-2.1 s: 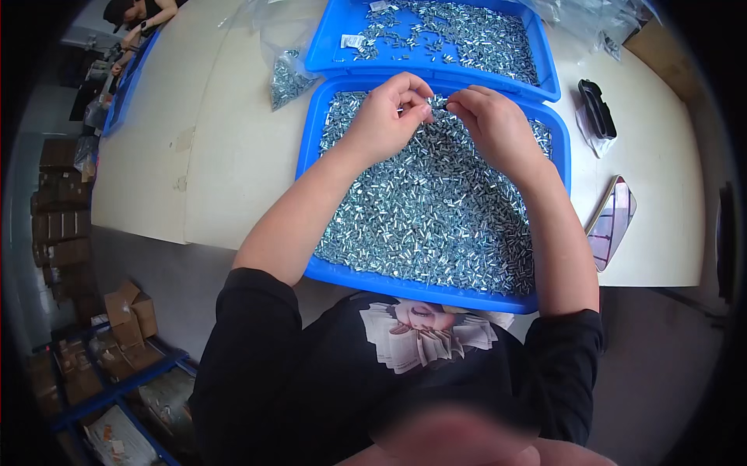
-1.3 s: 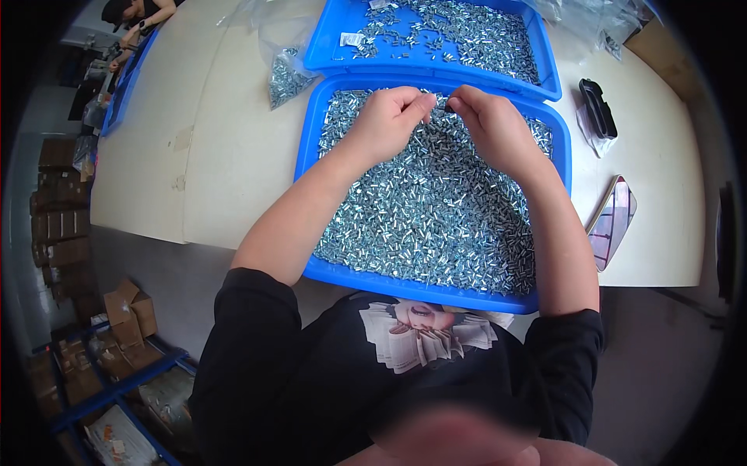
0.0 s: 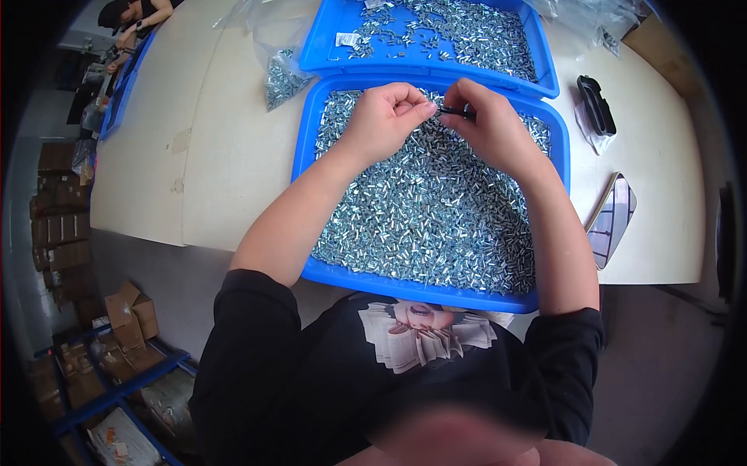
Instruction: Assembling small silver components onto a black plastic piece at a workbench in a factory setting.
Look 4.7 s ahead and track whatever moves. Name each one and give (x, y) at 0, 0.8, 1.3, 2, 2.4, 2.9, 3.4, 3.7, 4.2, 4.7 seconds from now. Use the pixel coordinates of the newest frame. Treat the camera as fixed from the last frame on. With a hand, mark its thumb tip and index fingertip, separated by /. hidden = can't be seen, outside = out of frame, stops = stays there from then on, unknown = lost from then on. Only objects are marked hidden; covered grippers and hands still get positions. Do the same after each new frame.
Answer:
black pen-shaped tool with metal tips: (458, 112) (454, 108) (459, 106) (466, 103) (461, 105) (460, 107) (460, 84) (460, 81) (477, 84) (471, 82)
small silver metal sleeves: (438, 110) (439, 110) (438, 107) (439, 104) (440, 106) (438, 105) (433, 95) (435, 90) hidden hidden
left hand: (432, 109)/(426, 111) (432, 113)/(429, 109) (431, 104)/(427, 110) (435, 110)/(432, 112) (432, 111)/(427, 107) (432, 109)/(427, 105) (424, 86)/(429, 90) (429, 91)/(433, 89) (444, 92)/(442, 84) (450, 93)/(445, 95)
right hand: (446, 115)/(451, 104) (448, 112)/(450, 107) (456, 115)/(454, 103) (459, 110)/(457, 96) (452, 112)/(452, 102) (447, 108)/(449, 99) (468, 80)/(467, 72) (478, 77)/(475, 66) (492, 75)/(489, 93) (485, 72)/(486, 92)

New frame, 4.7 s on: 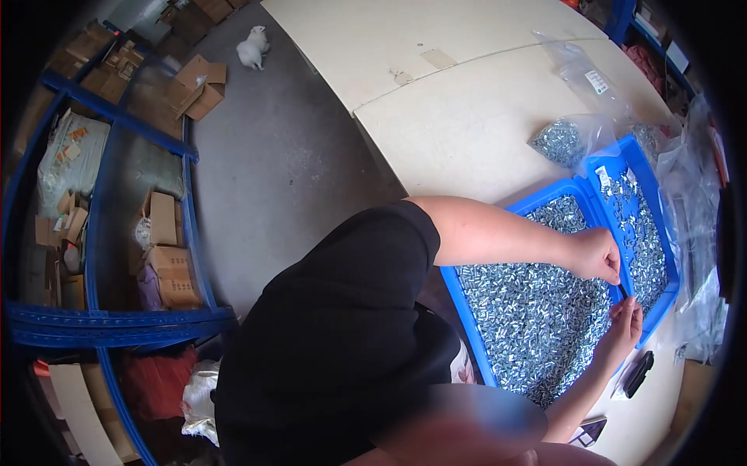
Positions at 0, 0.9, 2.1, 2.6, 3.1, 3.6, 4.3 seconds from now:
black pen-shaped tool with metal tips: (623, 292) (632, 296) (617, 287) (616, 291) (616, 286) (608, 294) (622, 290)
left hand: (613, 285)/(609, 281) (610, 261)/(610, 271) (615, 246)/(605, 258) (621, 247)/(611, 261) (610, 265)/(604, 267) (601, 265)/(593, 263) (613, 260)/(603, 270)
right hand: (634, 299)/(622, 306) (635, 306)/(633, 304) (613, 287)/(620, 289) (612, 284)/(613, 294) (619, 290)/(616, 295) (603, 291)/(609, 289) (620, 290)/(623, 287)

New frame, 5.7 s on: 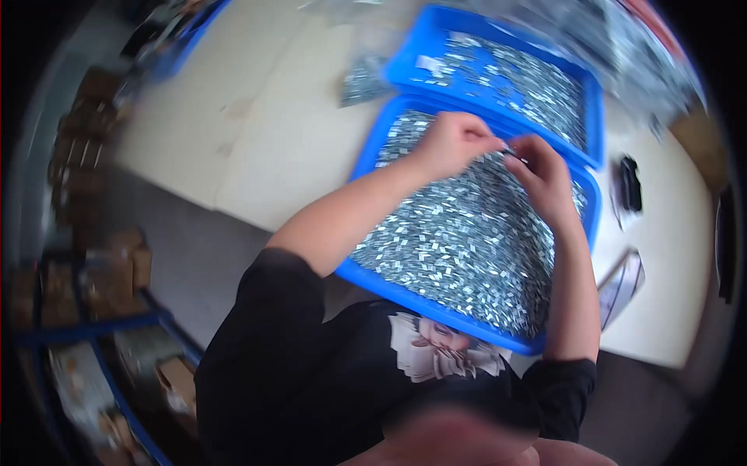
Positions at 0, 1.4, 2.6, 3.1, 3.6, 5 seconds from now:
black pen-shaped tool with metal tips: (512, 154) (528, 162) (515, 156) (526, 137) (523, 151) (514, 155)
left hand: (498, 147)/(490, 145) (506, 149)/(500, 150) (491, 147)/(485, 151) (485, 136)/(484, 146) (491, 161)/(489, 151) (484, 160)/(479, 149)
right hand: (507, 158)/(512, 153) (520, 161)/(525, 157) (504, 160)/(512, 150) (519, 143)/(526, 142) (524, 149)/(523, 146) (509, 154)/(511, 155)

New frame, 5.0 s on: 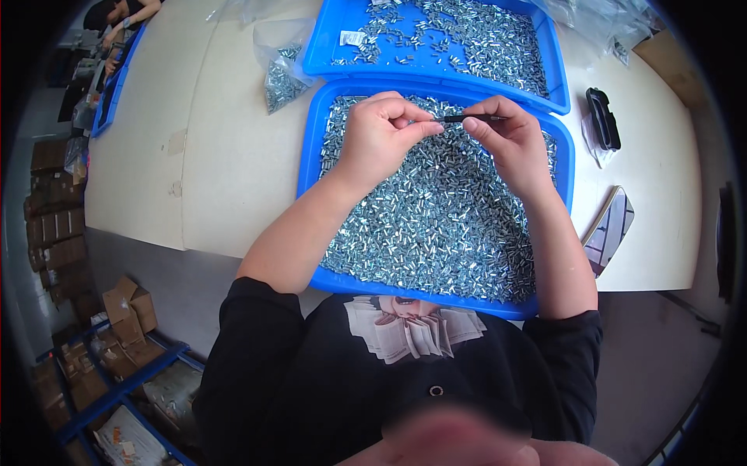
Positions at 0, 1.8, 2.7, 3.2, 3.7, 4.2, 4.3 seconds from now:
black pen-shaped tool with metal tips: (469, 118) (484, 106) (462, 129) (479, 118) (478, 120) (478, 121) (474, 128)
small silver metal sleeves: (439, 120) hidden (417, 123) (412, 140) (421, 143) (434, 131) (436, 136)
left hand: (437, 130)/(429, 119) (430, 113)/(423, 105) (402, 94)/(436, 98) (411, 98)/(437, 123) (427, 112)/(451, 128) (443, 150)/(441, 136) (444, 149)/(442, 136)
right hand: (464, 119)/(466, 117) (480, 107)/(481, 101) (456, 136)/(455, 125) (470, 122)/(470, 117) unknown

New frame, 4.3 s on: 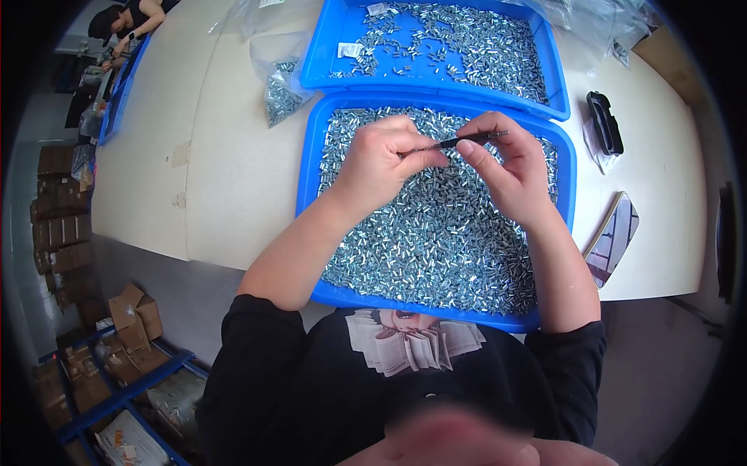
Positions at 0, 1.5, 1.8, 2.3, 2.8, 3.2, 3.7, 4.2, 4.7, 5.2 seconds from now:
black pen-shaped tool with metal tips: (469, 139) (454, 128) (467, 134) (471, 136) (483, 118) (484, 116) (487, 122) (467, 139) (468, 141) (461, 140)
left hand: (440, 161)/(439, 148) (436, 133)/(429, 135) (449, 147)/(440, 141) (457, 151)/(448, 147) (456, 133)/(452, 139) (458, 130)/(454, 131) (452, 136)/(448, 133) (440, 152)/(432, 136) (435, 148)/(430, 134) (438, 143)/(425, 139)
right hand: (461, 144)/(463, 132) (475, 126)/(471, 130) (475, 136)/(468, 129) (474, 139)/(469, 139) (492, 126)/(493, 117) (506, 117)/(502, 109) (503, 126)/(499, 116) (473, 130)/(479, 146) (459, 138)/(468, 145) (463, 135)/(465, 141)

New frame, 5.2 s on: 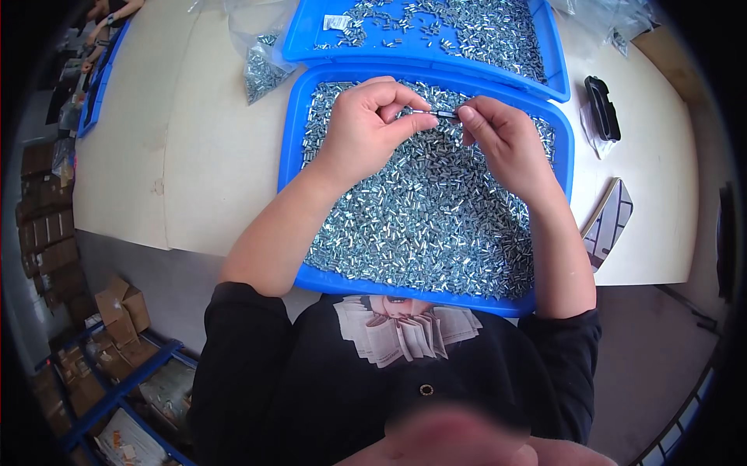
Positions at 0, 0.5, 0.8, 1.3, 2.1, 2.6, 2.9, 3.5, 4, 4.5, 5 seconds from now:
black pen-shaped tool with metal tips: (458, 115) (457, 112) (466, 116) (467, 125) (471, 121) (470, 120) (470, 120) (471, 113) (471, 115) (462, 119) (478, 97)
small silver metal sleeves: (432, 113) (430, 110) (431, 110) (439, 121) hidden hidden hidden (399, 109) (403, 125) (420, 116) hidden
left hand: (434, 118)/(419, 114) (428, 113)/(423, 113) (430, 116)/(427, 111) (433, 121)/(423, 124) (433, 123)/(426, 116) (431, 115)/(421, 115) (423, 107)/(420, 119) (399, 89)/(430, 108) (410, 95)/(429, 112) (400, 75)/(436, 122) (425, 101)/(465, 95)
right hand: (461, 111)/(462, 117) (464, 110)/(465, 116) (459, 113)/(460, 121) (455, 132)/(455, 120) (459, 130)/(460, 116) (458, 130)/(459, 116) (458, 129)/(459, 115) (459, 120)/(462, 107) (458, 121)/(461, 108) (442, 125)/(434, 127) (460, 104)/(453, 107)

